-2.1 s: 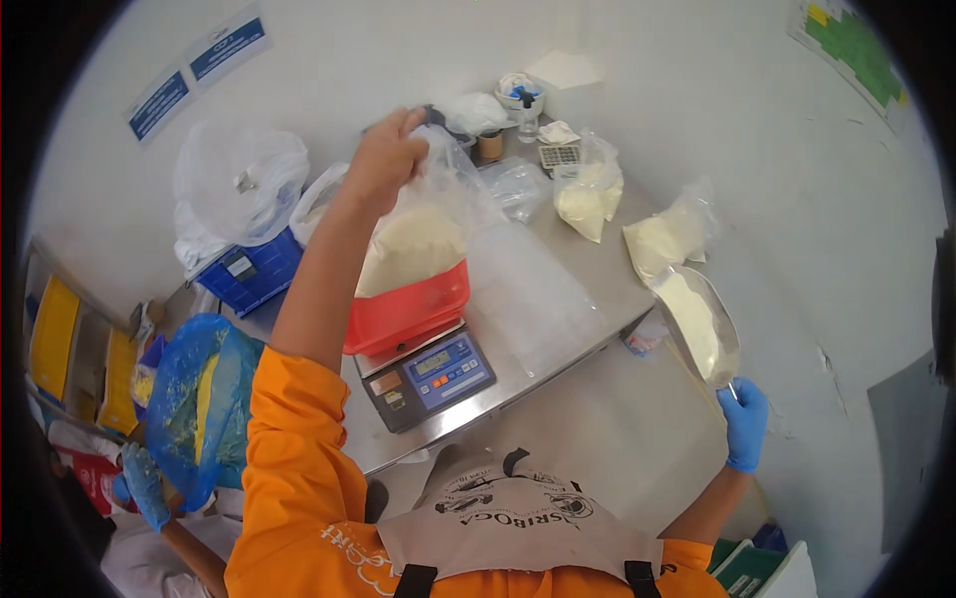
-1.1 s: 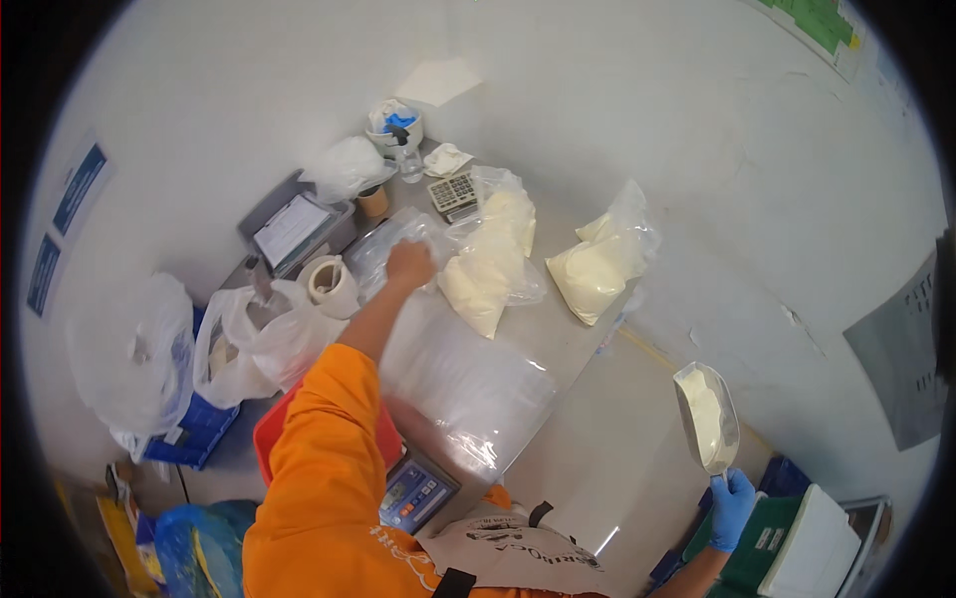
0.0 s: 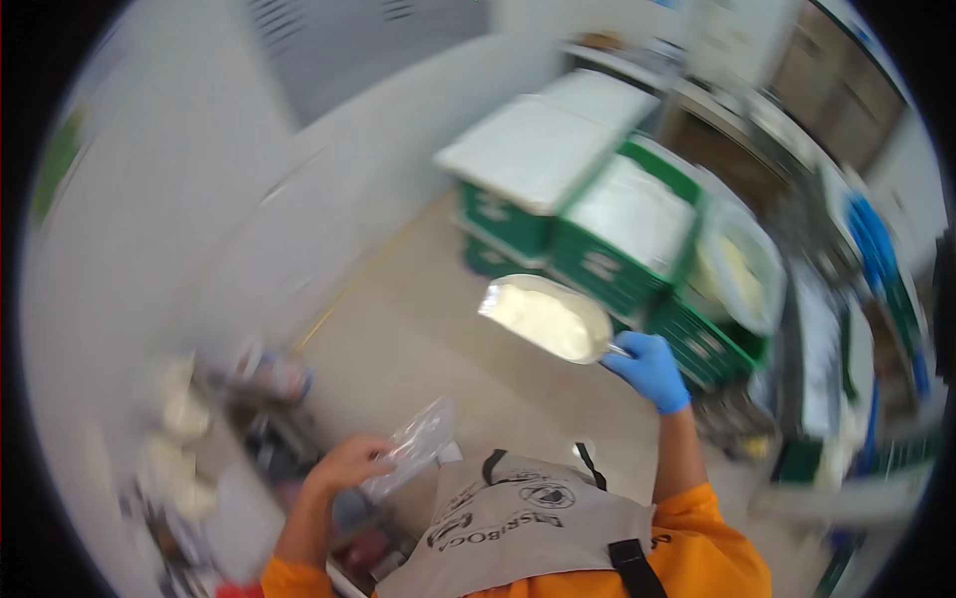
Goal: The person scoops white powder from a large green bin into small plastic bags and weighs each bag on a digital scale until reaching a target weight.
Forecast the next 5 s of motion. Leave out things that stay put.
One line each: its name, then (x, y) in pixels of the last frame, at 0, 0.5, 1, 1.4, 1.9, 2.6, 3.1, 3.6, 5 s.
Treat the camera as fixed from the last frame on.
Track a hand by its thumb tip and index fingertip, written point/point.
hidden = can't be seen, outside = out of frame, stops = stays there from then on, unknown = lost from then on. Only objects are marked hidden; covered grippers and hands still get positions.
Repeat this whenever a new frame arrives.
metal scoop: (550, 318) (752, 331) (749, 304) (728, 305) (728, 294) (774, 287) (801, 245) (806, 209) (723, 298)
small clear plastic bag: (414, 447) (568, 346) (653, 310) (643, 330) (661, 305) (725, 232) (764, 237) (770, 230) (634, 380)
left hand: (387, 467)/(394, 455) (547, 347)/(547, 333) (645, 317)/(643, 311) (636, 345)/(637, 342) (666, 328)/(665, 317) (706, 239)/(718, 211) (760, 231)/(768, 212) (774, 227)/(768, 201) (640, 384)/(605, 368)
right hand: (606, 359)/(612, 356) (750, 376)/(748, 384) (755, 318)/(755, 323) (734, 312)/(733, 319) (729, 300)/(729, 308) (791, 322)/(792, 330) (827, 271)/(831, 277) (832, 218)/(835, 219) (722, 303)/(723, 313)

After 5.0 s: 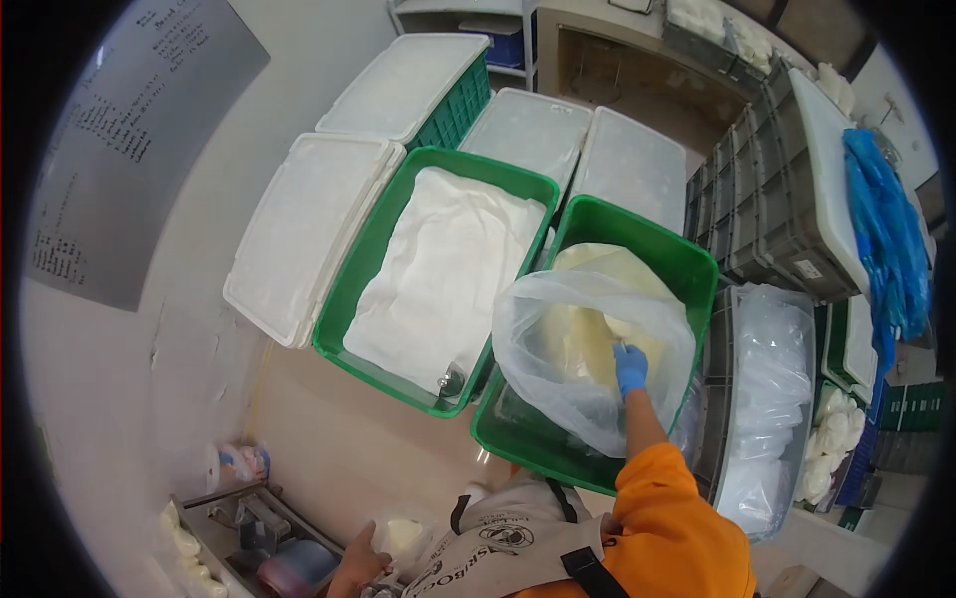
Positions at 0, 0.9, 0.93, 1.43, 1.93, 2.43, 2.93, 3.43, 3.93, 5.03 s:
metal scoop: (617, 332) (552, 388) (537, 396) (252, 488) (217, 569) outside outside outside outside outside
small clear plastic bag: (400, 543) outside outside outside outside outside outside stops
left hand: (388, 561)/(374, 527) outside outside unknown
right hand: (613, 343)/(619, 352) (586, 447)/(599, 439) (572, 453)/(584, 443) (285, 501)/(289, 500) (216, 556)/(214, 549) outside outside outside outside outside

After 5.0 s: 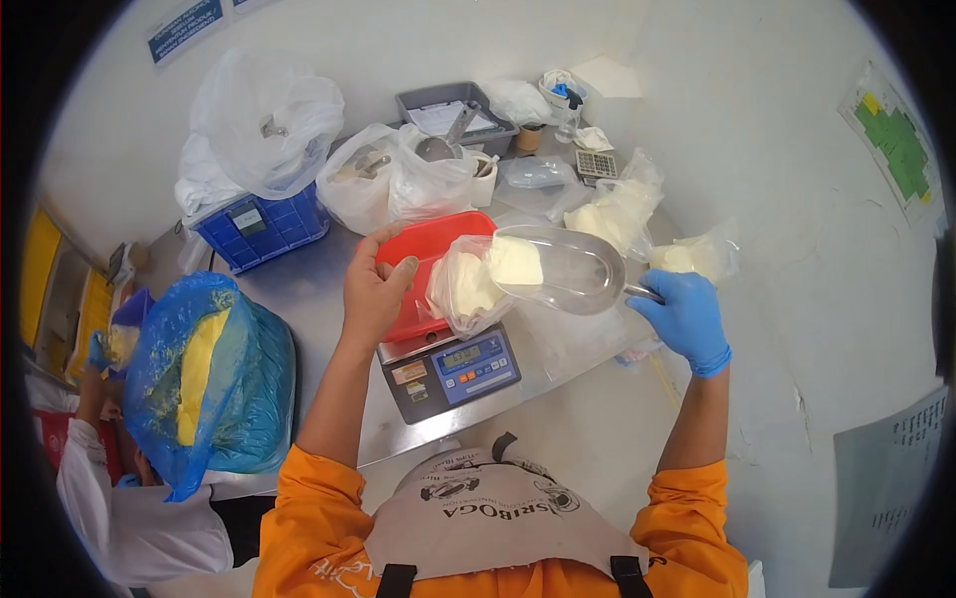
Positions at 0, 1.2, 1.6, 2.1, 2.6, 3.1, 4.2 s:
metal scoop: (559, 269) (593, 285) (671, 310) (735, 323) (754, 349) (753, 366) (757, 380)
small clear plastic bag: (469, 284) (476, 285) (473, 244) (558, 186) (572, 233) stops
left hand: (412, 262)/(401, 234) (439, 286)/(418, 264) (474, 180)/(478, 116) (569, 119)/(545, 85) (647, 145)/(642, 124) (568, 207)/(565, 199) (542, 153)/(544, 150)
right hand: (635, 300)/(649, 296) (651, 344)/(654, 350) (693, 379)/(692, 388) (742, 383)/(742, 394) (756, 401)/(757, 409) (749, 412)/(750, 423) (749, 425)/(748, 434)

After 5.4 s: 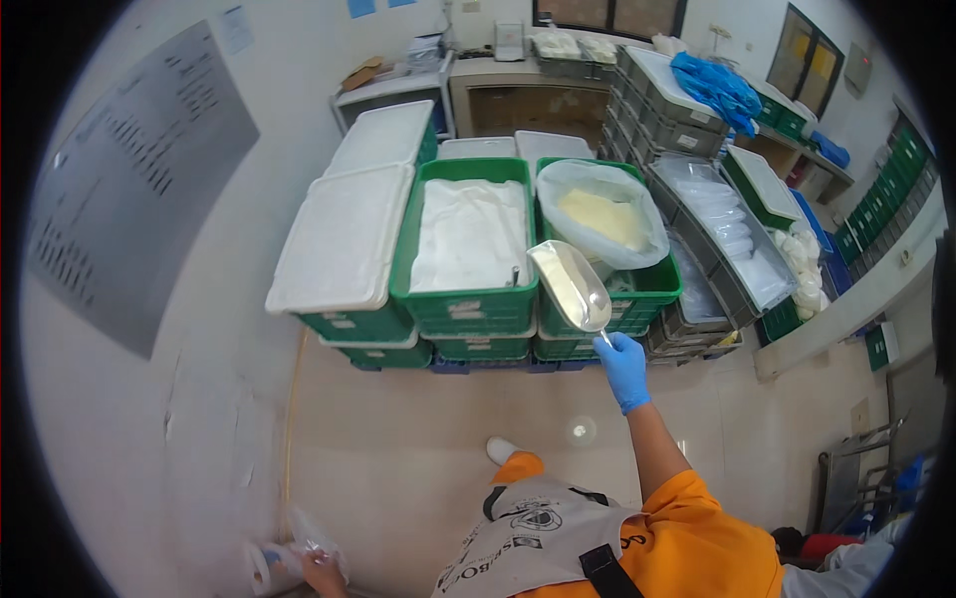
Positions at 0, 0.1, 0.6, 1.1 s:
metal scoop: (572, 286) (588, 261) (609, 224) (601, 265)
small clear plastic bag: (315, 540) (334, 519) (436, 447) (509, 419)
left hand: (333, 559)/(318, 556) (355, 540)/(333, 538) (429, 469)/(423, 466) (524, 439)/(505, 441)
right hand: (594, 341)/(597, 352) (609, 310)/(611, 323) (623, 228)/(630, 228) (605, 267)/(610, 271)

